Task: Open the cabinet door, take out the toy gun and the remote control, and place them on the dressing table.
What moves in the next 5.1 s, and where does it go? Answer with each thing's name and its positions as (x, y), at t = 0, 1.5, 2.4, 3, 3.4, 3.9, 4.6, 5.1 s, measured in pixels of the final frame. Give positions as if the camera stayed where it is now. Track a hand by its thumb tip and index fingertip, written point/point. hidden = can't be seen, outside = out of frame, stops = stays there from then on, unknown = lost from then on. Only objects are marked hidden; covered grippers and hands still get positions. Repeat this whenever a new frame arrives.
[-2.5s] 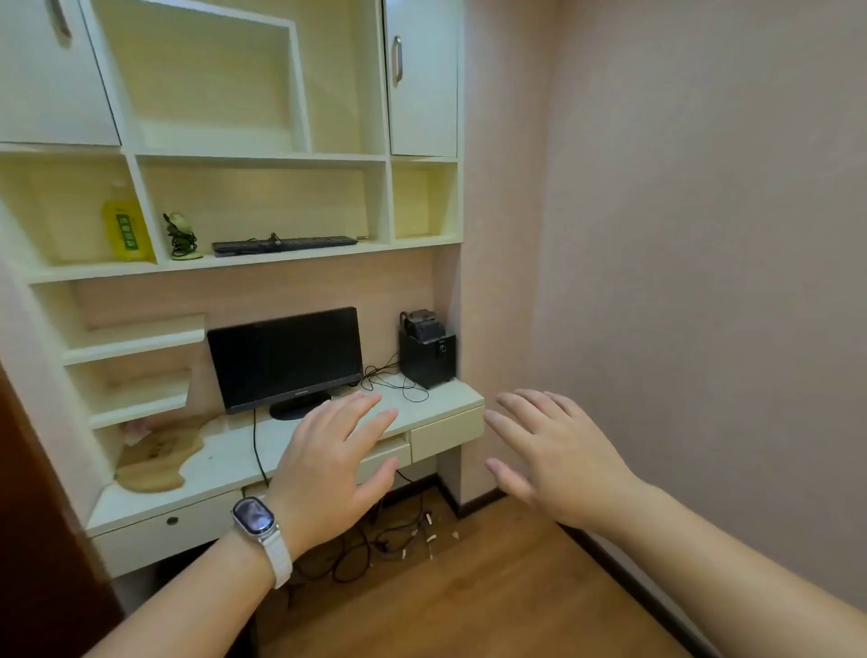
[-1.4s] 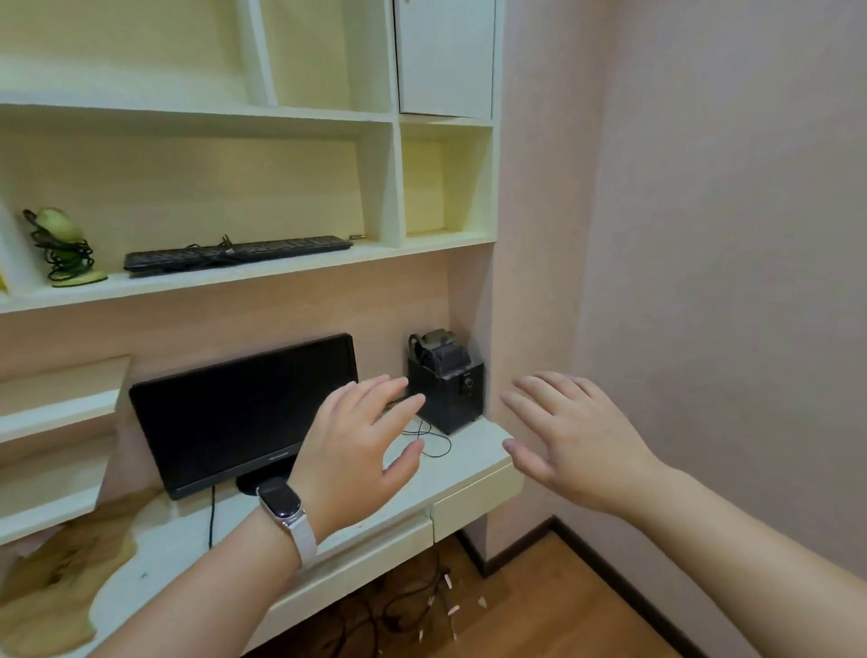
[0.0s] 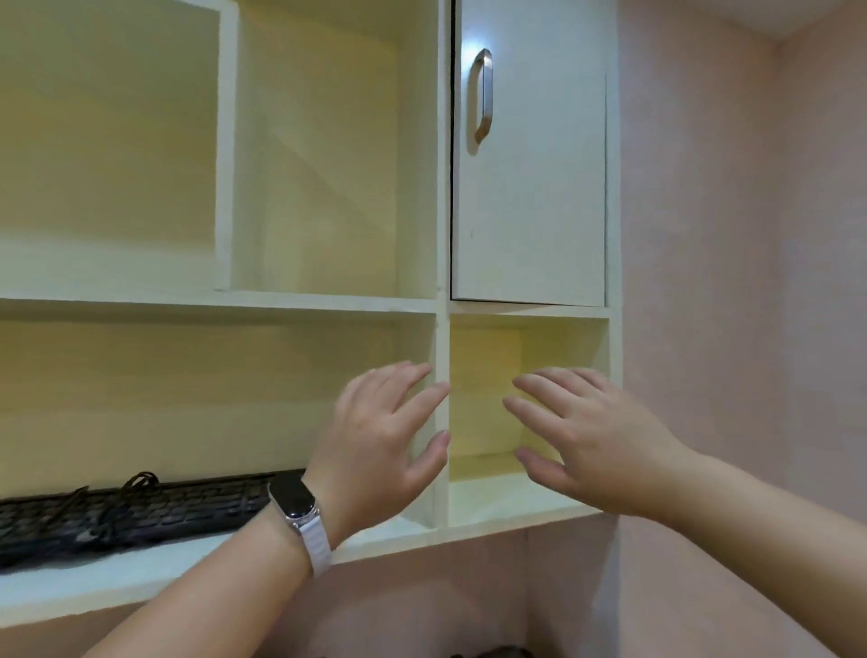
white cabinet door with metal handle: (531, 149) (566, 164) (705, 129) (710, 136) (712, 196) stops
white and purple toy gun: hidden hidden (516, 263) (516, 263) (516, 263) (500, 262) (488, 259) (536, 209)
left hand: (442, 432)/(441, 388) (447, 360)/(445, 308) (468, 349)/(454, 305) (469, 348)/(456, 306) (488, 303)/(473, 286) (482, 272)/(467, 266) (474, 268)/(465, 270) (501, 264)/(491, 258)
right hand: (520, 447)/(520, 404) (479, 293)/(475, 270) (734, 269)/(734, 262) (776, 276)/(764, 261) (626, 278)/(628, 255) (502, 284)/(500, 250) (488, 280)/(496, 251) (524, 234)/(550, 196)

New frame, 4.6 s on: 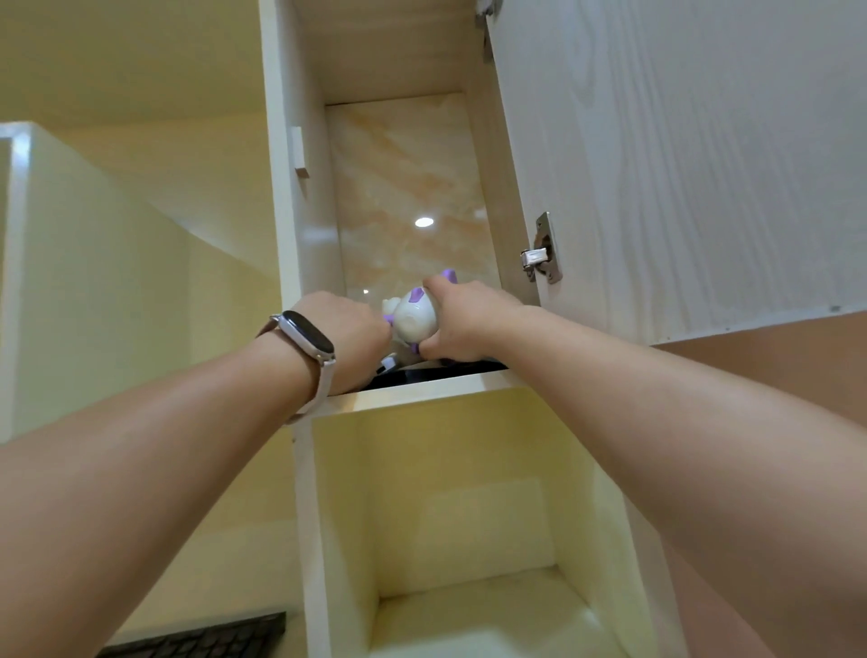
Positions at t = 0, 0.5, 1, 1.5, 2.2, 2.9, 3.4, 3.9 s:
white and purple toy gun: (417, 317) (431, 241) (464, 242) (523, 280) (565, 580) hidden hidden hidden
white remote control: hidden hidden (378, 334) (341, 349) (354, 609) outside hidden hidden
left hand: (383, 338)/(363, 345) (399, 329)/(397, 320) (366, 333)/(367, 318) (306, 379)/(295, 335) (354, 610)/(341, 561) outside unknown
right hand: (417, 347)/(431, 303) (417, 281)/(453, 217) (437, 294)/(503, 223) (496, 343)/(545, 296) outside/(590, 574) unknown

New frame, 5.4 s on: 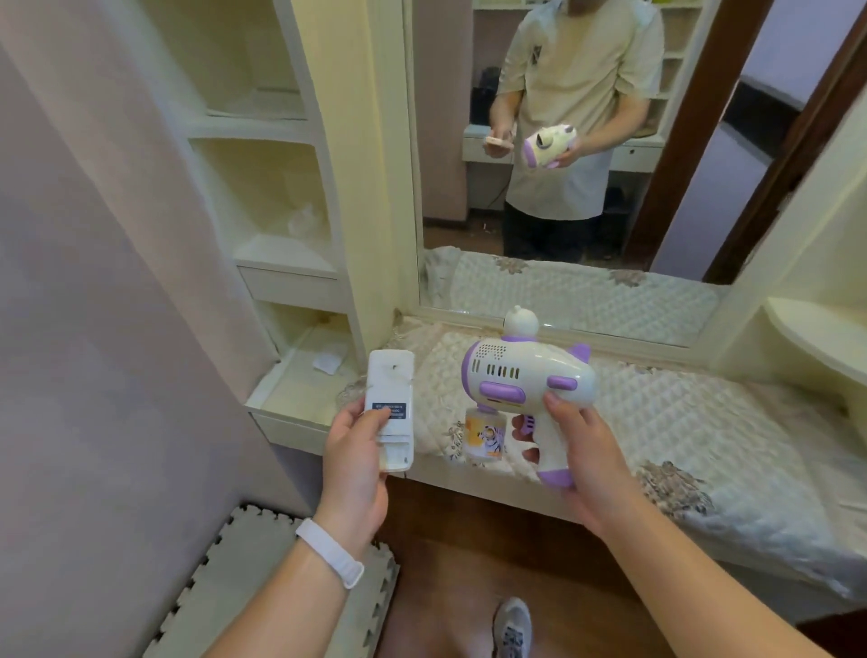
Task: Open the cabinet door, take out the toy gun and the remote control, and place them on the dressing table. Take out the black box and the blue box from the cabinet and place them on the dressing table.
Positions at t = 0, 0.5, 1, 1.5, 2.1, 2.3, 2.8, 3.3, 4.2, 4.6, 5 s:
white and purple toy gun: (526, 383) (510, 322) (474, 319) (467, 321) (472, 327) (475, 328) (475, 328) (475, 328) hidden hidden hidden
white remote control: (390, 408) (419, 342) (412, 342) (422, 348) (425, 346) (425, 348) (425, 348) (425, 348) hidden hidden hidden
left hand: (385, 411)/(383, 391) (422, 336)/(418, 326) (412, 332)/(411, 327) (419, 340)/(421, 335) (421, 348)/(424, 337) (424, 344)/(421, 333) (433, 367)/(418, 364) (370, 486)/(346, 479) unknown
right hand: (539, 394)/(528, 385) (520, 324)/(513, 329) (483, 327)/(479, 329) (478, 330)/(474, 335) (489, 343)/(486, 344) (497, 337)/(496, 339) (480, 340)/(470, 337) (407, 437)/(386, 423) unknown

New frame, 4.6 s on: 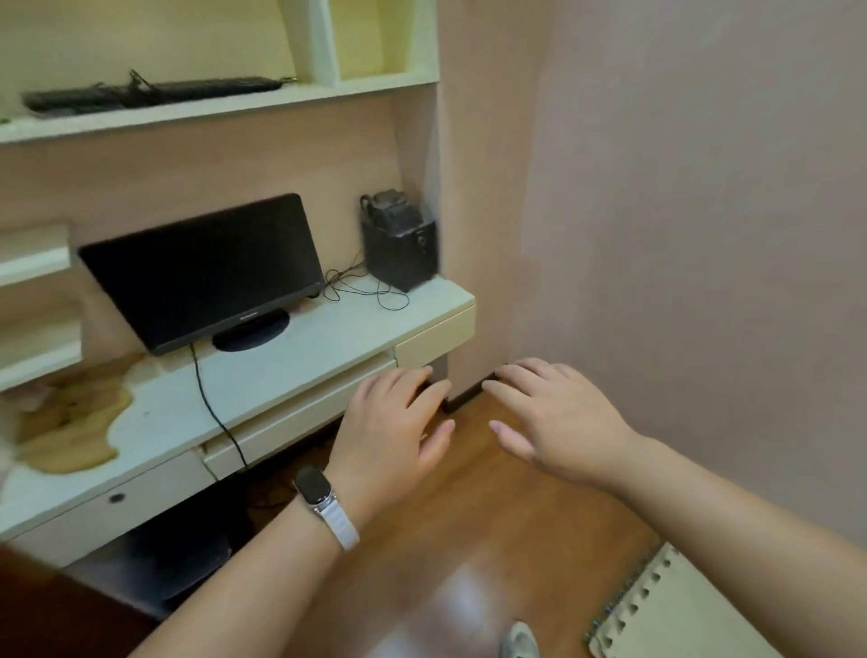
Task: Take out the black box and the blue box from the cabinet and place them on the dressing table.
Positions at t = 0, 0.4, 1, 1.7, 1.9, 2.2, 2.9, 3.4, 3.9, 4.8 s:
left hand: (445, 423)/(440, 388) (444, 301)/(436, 281) (397, 209)/(389, 195) (344, 80)/(341, 65) (351, 34)/(348, 16) outside outside outside outside outside
right hand: (493, 423)/(493, 388) (485, 296)/(484, 280) (435, 204)/(431, 192) (379, 82)/(386, 70) (386, 29)/(394, 17) outside outside outside outside outside

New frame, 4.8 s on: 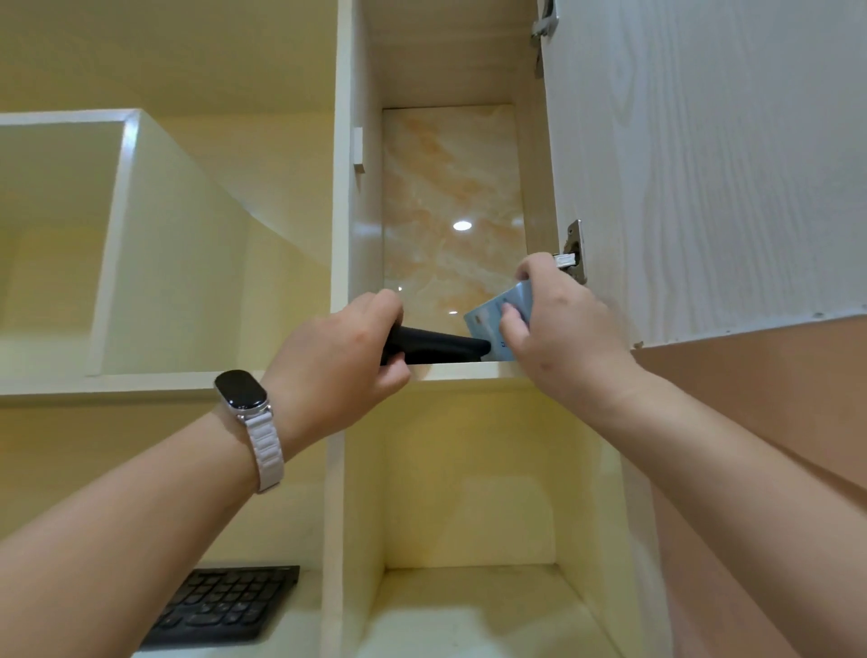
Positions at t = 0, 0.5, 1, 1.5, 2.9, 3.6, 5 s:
flat black box: (431, 346) (389, 323) (421, 363) (460, 505) hidden hidden hidden
light blue box: (501, 323) (507, 313) (541, 375) (541, 565) hidden hidden hidden
left hand: (397, 351)/(386, 335) (369, 366)/(359, 348) (383, 428)/(376, 407) (402, 595)/(386, 584) unknown
right hand: (509, 296)/(519, 283) (534, 344)/(534, 309) (555, 427)/(566, 402) outside/(561, 631) unknown

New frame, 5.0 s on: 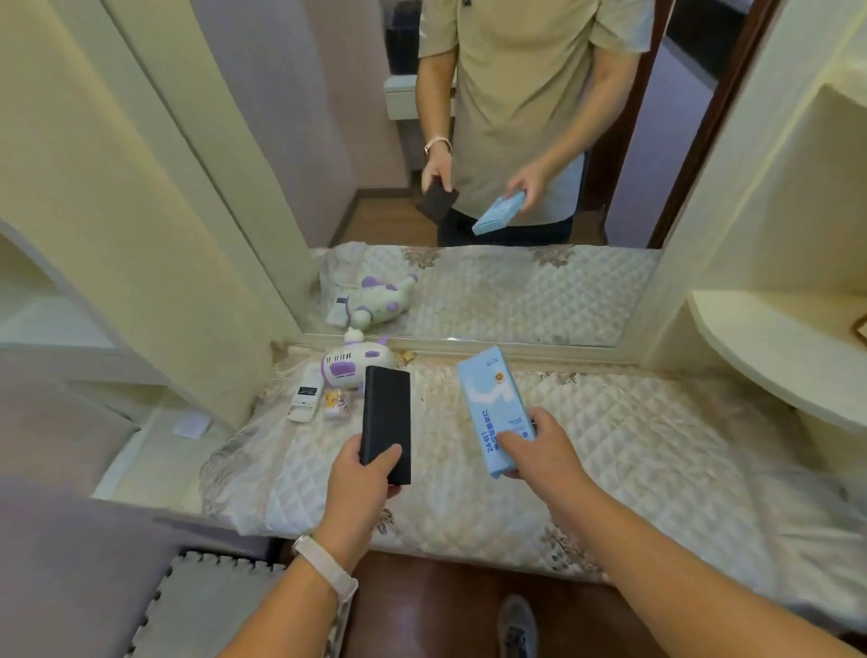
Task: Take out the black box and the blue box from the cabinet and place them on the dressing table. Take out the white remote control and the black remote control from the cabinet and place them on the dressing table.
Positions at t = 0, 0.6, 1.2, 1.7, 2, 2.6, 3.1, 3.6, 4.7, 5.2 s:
flat black box: (386, 423) (431, 397) (435, 384) (431, 385) (432, 387) (432, 387) (432, 387) hidden hidden hidden
light blue box: (496, 411) (484, 396) (477, 394) (475, 389) (479, 387) (479, 387) (479, 387) hidden hidden hidden
left hand: (396, 445)/(390, 434) (436, 417)/(432, 403) (432, 400)/(427, 384) (432, 407)/(422, 387) (442, 408)/(434, 390) (413, 459)/(400, 439) outside unknown
right hand: (503, 435)/(509, 422) (482, 412)/(496, 402) (470, 409)/(483, 406) (470, 404)/(487, 400) (480, 399)/(492, 386) (440, 434)/(438, 417) outside/(281, 621) unknown

